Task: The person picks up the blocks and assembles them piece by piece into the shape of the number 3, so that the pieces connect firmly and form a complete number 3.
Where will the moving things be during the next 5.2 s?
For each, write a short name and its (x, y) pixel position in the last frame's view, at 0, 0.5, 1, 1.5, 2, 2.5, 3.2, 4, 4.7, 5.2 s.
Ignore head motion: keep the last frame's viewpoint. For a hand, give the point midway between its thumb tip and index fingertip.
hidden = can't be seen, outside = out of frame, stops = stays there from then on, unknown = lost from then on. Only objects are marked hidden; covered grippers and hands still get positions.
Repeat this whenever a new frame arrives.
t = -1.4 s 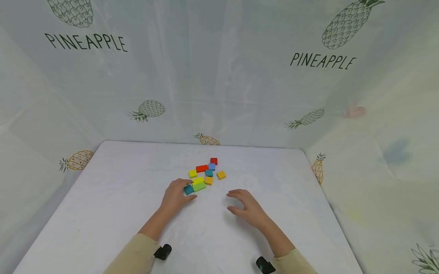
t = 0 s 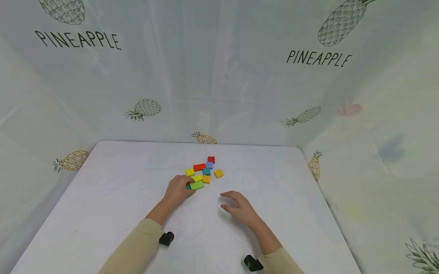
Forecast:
light green rectangular block: (197, 185) (208, 186) (220, 193) (222, 198) stops
left hand: (195, 190) (206, 190) (218, 197) (221, 201) (222, 202) (218, 200) stops
right hand: (222, 203) (227, 200) (232, 200) (231, 201) (229, 201) (229, 201) (231, 193) (223, 176) (218, 174) (221, 176)

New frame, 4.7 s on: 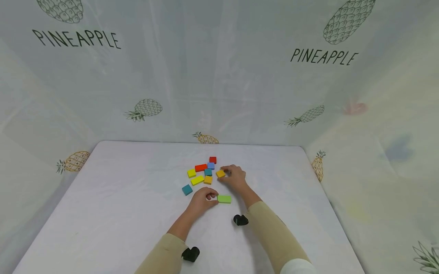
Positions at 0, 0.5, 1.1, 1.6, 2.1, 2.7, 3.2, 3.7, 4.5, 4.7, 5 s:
orange square block: (221, 174) (224, 175) (229, 180) (234, 188) (236, 195) stops
right hand: (220, 175) (223, 177) (229, 182) (235, 190) (237, 198) (236, 201) (235, 200) (235, 200) (234, 200) (234, 200) (235, 197)

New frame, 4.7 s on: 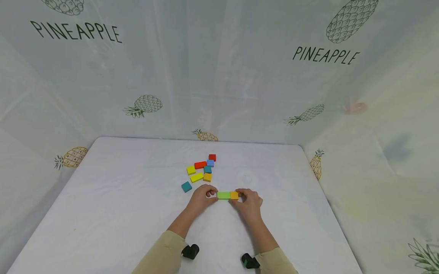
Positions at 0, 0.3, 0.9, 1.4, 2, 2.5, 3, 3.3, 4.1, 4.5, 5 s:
light blue square block: (211, 163) (211, 163) (211, 163) (211, 163) (211, 163) (210, 163) (210, 163) (211, 163) (223, 170) (228, 174) (234, 182)
right hand: (234, 198) (234, 194) (227, 179) (218, 172) (214, 166) (212, 165) (213, 165) (214, 166) (226, 172) (231, 177) (238, 184)

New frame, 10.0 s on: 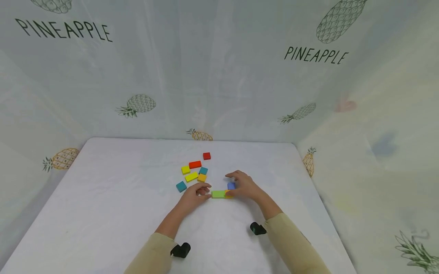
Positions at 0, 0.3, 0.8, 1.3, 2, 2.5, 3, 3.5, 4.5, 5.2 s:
teal square block: (203, 170) (203, 170) (203, 170) (203, 172) (208, 174) (210, 178) (221, 179) (232, 186) (237, 202) (235, 202)
left hand: (211, 193) (200, 190) (184, 193) (178, 194) (182, 194) (186, 194) (198, 192) (210, 194) (214, 197) (214, 197)
right hand: (226, 187) (216, 182) (202, 180) (198, 178) (205, 179) (210, 181) (221, 182) (232, 189) (238, 205) (237, 205)

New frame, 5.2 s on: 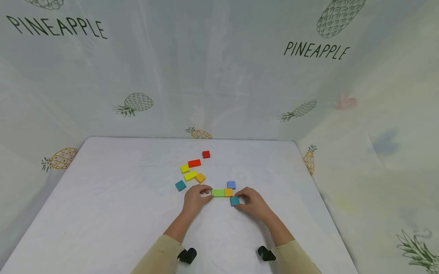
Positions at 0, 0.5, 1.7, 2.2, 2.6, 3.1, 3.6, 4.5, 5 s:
left hand: (213, 196) (213, 195) (214, 196) (209, 193) (196, 189) (179, 189) (165, 193) stops
right hand: (236, 204) (236, 204) (236, 204) (236, 201) (228, 193) (206, 187) (189, 186) (180, 188) (181, 186)

